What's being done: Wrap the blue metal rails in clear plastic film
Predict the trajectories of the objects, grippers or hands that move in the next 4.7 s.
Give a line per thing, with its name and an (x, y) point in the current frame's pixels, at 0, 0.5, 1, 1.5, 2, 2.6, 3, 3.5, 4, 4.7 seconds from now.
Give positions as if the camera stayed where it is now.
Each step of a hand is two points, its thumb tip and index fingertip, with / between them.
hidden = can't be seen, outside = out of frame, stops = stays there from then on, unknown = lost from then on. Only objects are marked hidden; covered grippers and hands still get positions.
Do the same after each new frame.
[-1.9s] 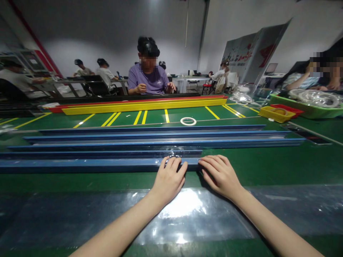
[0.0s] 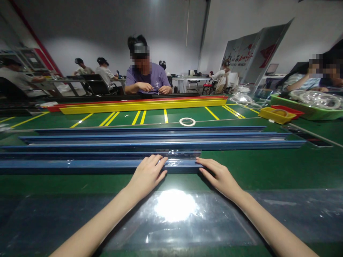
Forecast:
left hand: (165, 169)/(168, 160) (165, 170)/(167, 162) (165, 170)/(167, 165) (166, 171)/(166, 166) stops

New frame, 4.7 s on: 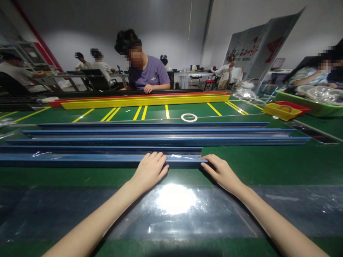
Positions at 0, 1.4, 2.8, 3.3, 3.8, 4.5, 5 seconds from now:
blue metal channel rail: (102, 158) (101, 158) (95, 159) stops
clear plastic film strip: (113, 154) (111, 155) (106, 154) (107, 150) stops
left hand: (168, 165)/(165, 162) (166, 163)/(169, 162) (161, 161)/(170, 163) (164, 163)/(171, 155) (168, 163)/(170, 157) (168, 161)/(169, 158) (168, 161)/(167, 160)
right hand: (203, 164)/(200, 163) (214, 162)/(210, 159) (205, 165)/(197, 152) (203, 165)/(196, 155) (204, 165)/(196, 159) stops

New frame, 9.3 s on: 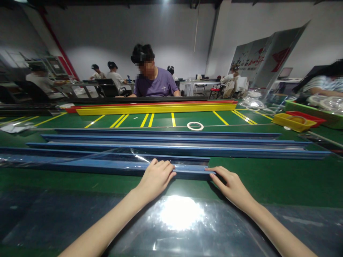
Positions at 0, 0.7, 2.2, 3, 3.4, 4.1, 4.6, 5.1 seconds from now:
right hand: (211, 175)/(206, 172) (212, 175)/(206, 173) (210, 175)/(205, 173) (210, 175)/(206, 174) (211, 174)/(209, 178) stops

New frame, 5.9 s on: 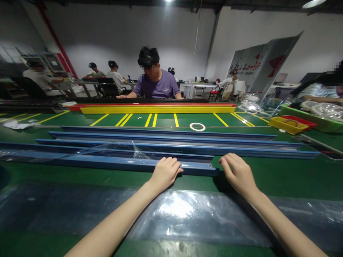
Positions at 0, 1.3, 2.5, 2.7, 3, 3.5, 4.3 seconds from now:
blue metal channel rail: (111, 159) (128, 161) (148, 161) stops
clear plastic film strip: (120, 151) (121, 152) (132, 154) stops
left hand: (182, 169)/(178, 168) (183, 169)/(182, 162) (183, 169)/(179, 166) (183, 169)/(179, 167) (183, 169)/(178, 168) (183, 168)/(176, 169) (183, 170)/(181, 163)
right hand: (223, 162)/(220, 166) (205, 158)/(209, 164) (231, 159)/(235, 167) stops

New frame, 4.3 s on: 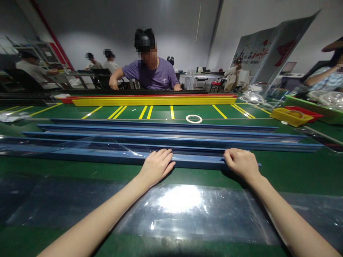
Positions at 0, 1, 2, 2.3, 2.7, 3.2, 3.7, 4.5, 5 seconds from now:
blue metal channel rail: (138, 155) (139, 155) (134, 155) (135, 154) (135, 155) (133, 155) (135, 155) (152, 154) (171, 155)
clear plastic film strip: (121, 148) (121, 148) (116, 147) (117, 147) (117, 147) (115, 147) (115, 147) (122, 145) (132, 146)
right hand: (225, 151)/(229, 160) (225, 151)/(229, 160) (204, 154)/(208, 150) (202, 152)/(209, 150) (201, 152)/(209, 151) (204, 144)/(206, 146) (184, 149)/(189, 157) (204, 150)/(208, 157) (223, 149)/(228, 158)

